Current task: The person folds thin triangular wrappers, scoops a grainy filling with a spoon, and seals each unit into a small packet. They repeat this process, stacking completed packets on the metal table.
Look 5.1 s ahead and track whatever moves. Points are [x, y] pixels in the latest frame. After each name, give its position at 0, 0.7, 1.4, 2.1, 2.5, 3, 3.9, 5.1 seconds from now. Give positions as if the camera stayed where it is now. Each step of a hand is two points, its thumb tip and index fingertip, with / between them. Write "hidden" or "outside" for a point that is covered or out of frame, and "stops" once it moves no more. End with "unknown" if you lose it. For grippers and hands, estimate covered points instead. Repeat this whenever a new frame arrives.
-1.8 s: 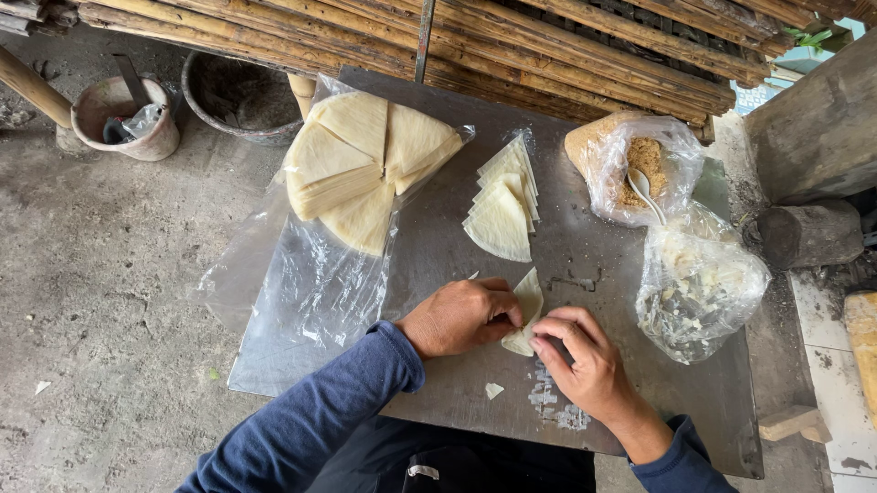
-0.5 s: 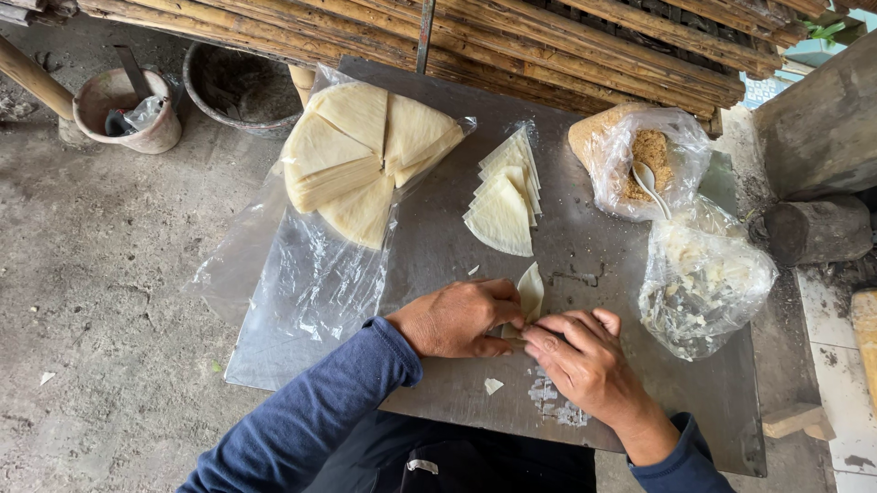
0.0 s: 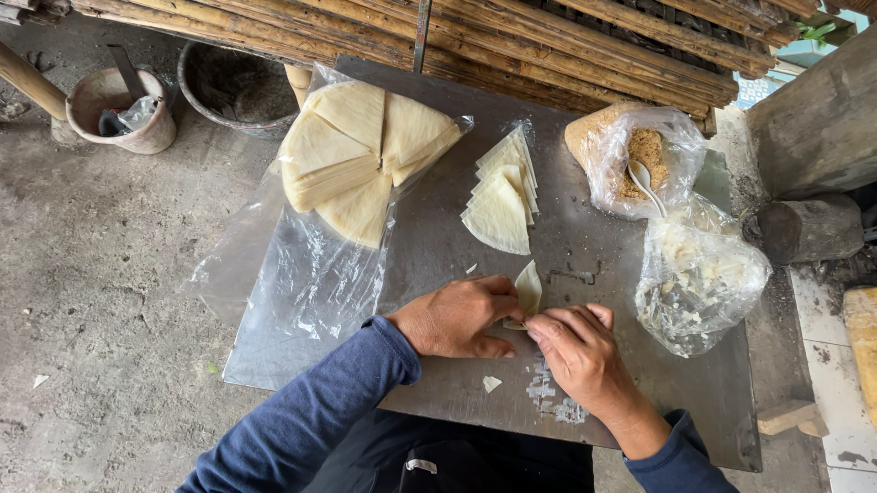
thin triangular pastry wrapper: [525, 301] [525, 298] [528, 293] [528, 285] stops
left hand: [505, 352]/[518, 320] [512, 306]/[513, 292] [513, 310]/[511, 301] [517, 295]/[516, 282] [517, 298]/[511, 286] [511, 291]/[511, 277] [521, 283]/[519, 266] [518, 287]/[515, 271]
right hand: [533, 333]/[532, 320] [535, 319]/[536, 306] [529, 324]/[535, 310] [528, 315]/[527, 303] [526, 311]/[531, 294] [532, 303]/[538, 288] [540, 290]/[538, 277] [529, 298]/[534, 266]

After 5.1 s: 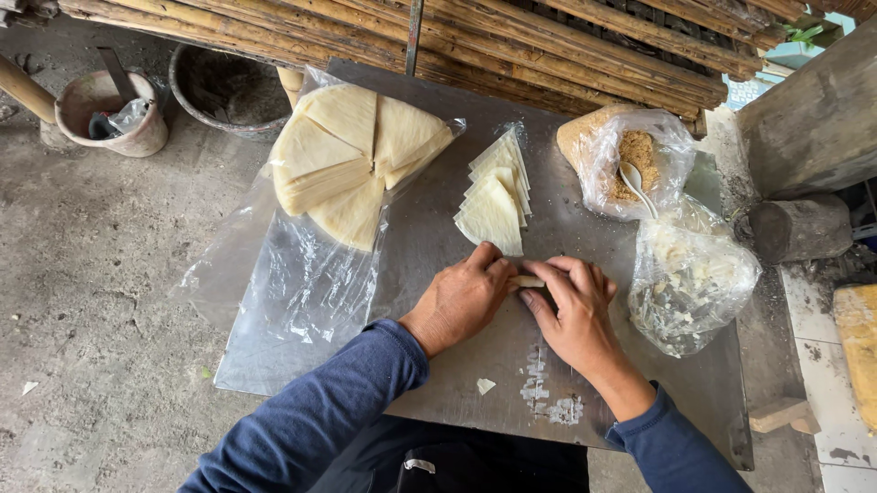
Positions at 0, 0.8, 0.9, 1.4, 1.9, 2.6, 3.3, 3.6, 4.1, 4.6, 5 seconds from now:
white plastic spoon: [637, 188] [637, 188] [637, 188] [637, 188] [637, 188] [637, 188] [637, 188] [637, 188] [640, 184] [648, 177] [659, 182]
thin triangular pastry wrapper: [526, 281] [482, 481] [472, 431] hidden hidden hidden hidden hidden hidden hidden hidden
thin triangular pastry wrapper: [491, 218] [491, 218] [491, 218] [500, 213] [502, 214] [573, 204] [509, 282] [507, 289] [514, 301] stops
left hand: [514, 285]/[511, 269] [474, 236]/[459, 222] [469, 229]/[454, 219] [483, 225]/[474, 218] [491, 224]/[478, 224] [491, 237]/[489, 232] [507, 272]/[495, 262] [495, 297]/[490, 269] [497, 306]/[493, 279] stops
right hand: [526, 296]/[530, 265] [492, 483]/[491, 455] [485, 441]/[488, 425] [465, 464]/[457, 442] [501, 247]/[511, 220] [582, 204]/[582, 197] [524, 325]/[512, 309] [506, 331]/[514, 304] [636, 203]/[649, 195] [665, 192]/[665, 189] [687, 194]/[684, 194]

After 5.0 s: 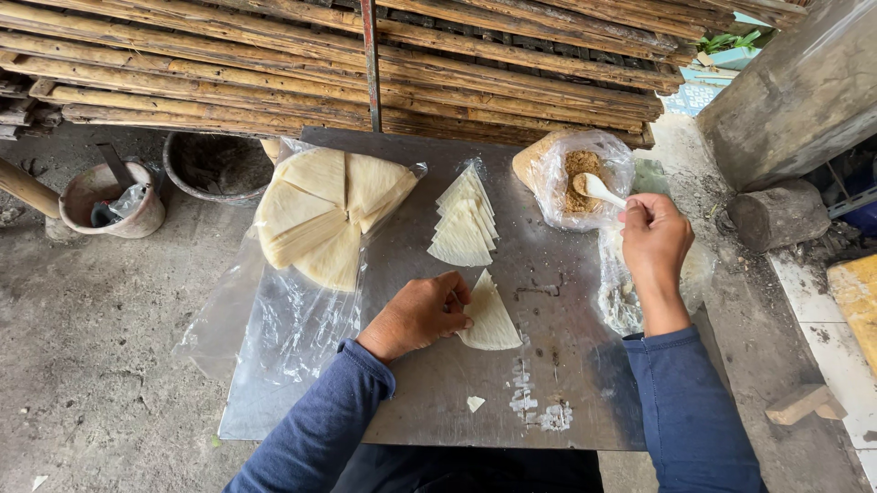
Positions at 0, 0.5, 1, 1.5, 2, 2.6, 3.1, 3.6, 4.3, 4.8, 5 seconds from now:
white plastic spoon: [603, 193] [603, 192] [549, 268] [506, 318] [500, 324] [543, 291] [585, 201] stops
right hand: [631, 200]/[628, 201] [633, 203]/[632, 203] [595, 281]/[588, 276] [550, 339]/[548, 327] [544, 353]/[537, 340] [593, 310]/[592, 301] [600, 228]/[602, 203] [520, 340]/[516, 333] [514, 339]/[515, 331] [509, 321]/[502, 316] [503, 331]/[501, 317]

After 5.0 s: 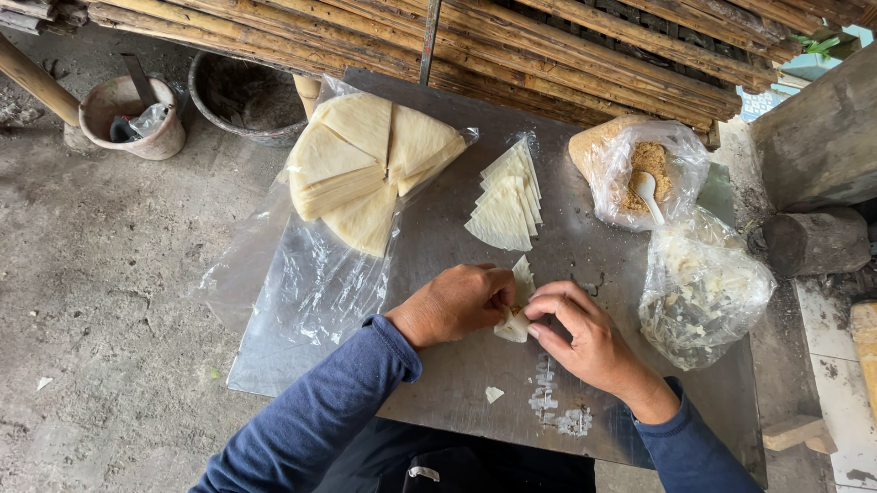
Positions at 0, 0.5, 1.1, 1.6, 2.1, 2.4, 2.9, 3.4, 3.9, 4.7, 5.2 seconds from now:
thin triangular pastry wrapper: [517, 304] [517, 303] [517, 294] [518, 294] [519, 289] [521, 289] [522, 286] [520, 285] [523, 280] stops
left hand: [502, 314]/[501, 304] [502, 316]/[510, 313] [503, 339]/[513, 312] [508, 338]/[514, 314] [512, 303]/[517, 293] [510, 294]/[515, 289] [513, 284]/[512, 280] [510, 302]/[511, 299] [513, 297]/[511, 290] [515, 285]/[508, 272] [504, 286]/[503, 272]
right hand: [533, 328]/[535, 313] [528, 331]/[529, 320] [525, 328]/[521, 313] [527, 325]/[524, 311] [531, 308]/[531, 299] [531, 305]/[533, 292] [527, 315]/[526, 302] [520, 314]/[529, 298] [520, 309]/[523, 297] [520, 300]/[524, 290] [521, 299]/[525, 289]

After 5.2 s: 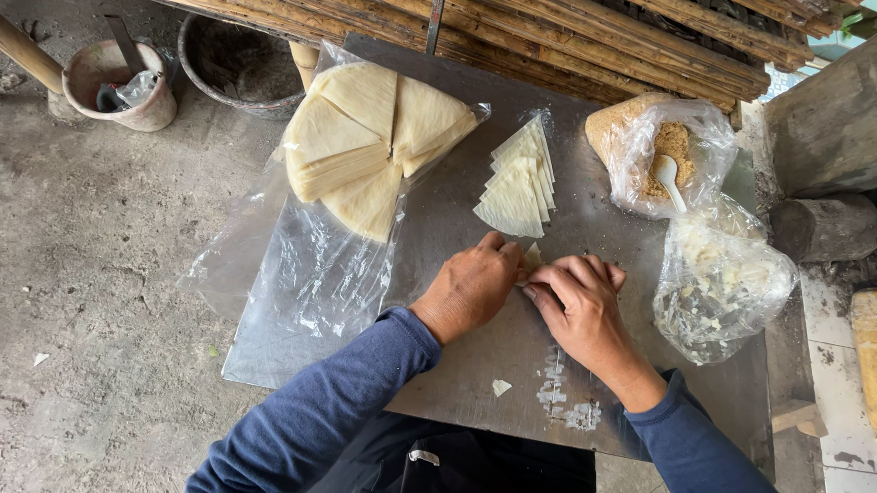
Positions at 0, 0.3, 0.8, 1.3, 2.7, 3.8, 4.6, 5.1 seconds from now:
thin triangular pastry wrapper: [530, 266] [528, 265] [530, 263] [530, 261] [540, 257] [547, 260] hidden hidden
left hand: [509, 277]/[508, 262] [520, 272]/[511, 260] [523, 271]/[515, 261] [523, 259]/[522, 245] [525, 263]/[522, 245] [523, 251]/[524, 244] [477, 208]/[463, 202] [500, 198]/[486, 193]
right hand: [527, 291]/[532, 281] [529, 284]/[532, 271] [532, 278]/[536, 268] [536, 271]/[537, 261] [536, 277]/[543, 243] [565, 271]/[566, 256] [505, 354]/[508, 342] outside/[507, 481]

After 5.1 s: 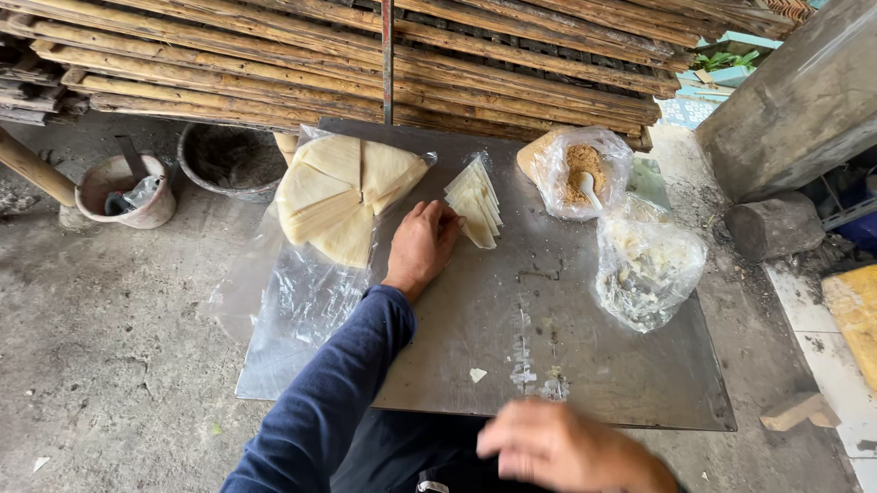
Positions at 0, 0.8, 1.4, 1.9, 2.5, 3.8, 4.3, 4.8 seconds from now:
white plastic spoon: [591, 190] [591, 190] [591, 190] [598, 196] [599, 198] [512, 282] [504, 286] [546, 248]
thin triangular pastry wrapper: [473, 219] [510, 199] [487, 275] [496, 284] [496, 289] [490, 288] stops
left hand: [460, 221]/[449, 219] [458, 234]/[452, 231] [477, 252]/[472, 254] [477, 283]/[476, 265] [474, 286]/[477, 275] [462, 293]/[464, 273] stops
right hand: [504, 465]/[491, 451] [520, 191]/[520, 191] [493, 310]/[489, 294] [599, 213]/[613, 197] [620, 207]/[616, 204] [548, 296]/[544, 288] [543, 301]/[536, 292] [588, 270]/[583, 263]

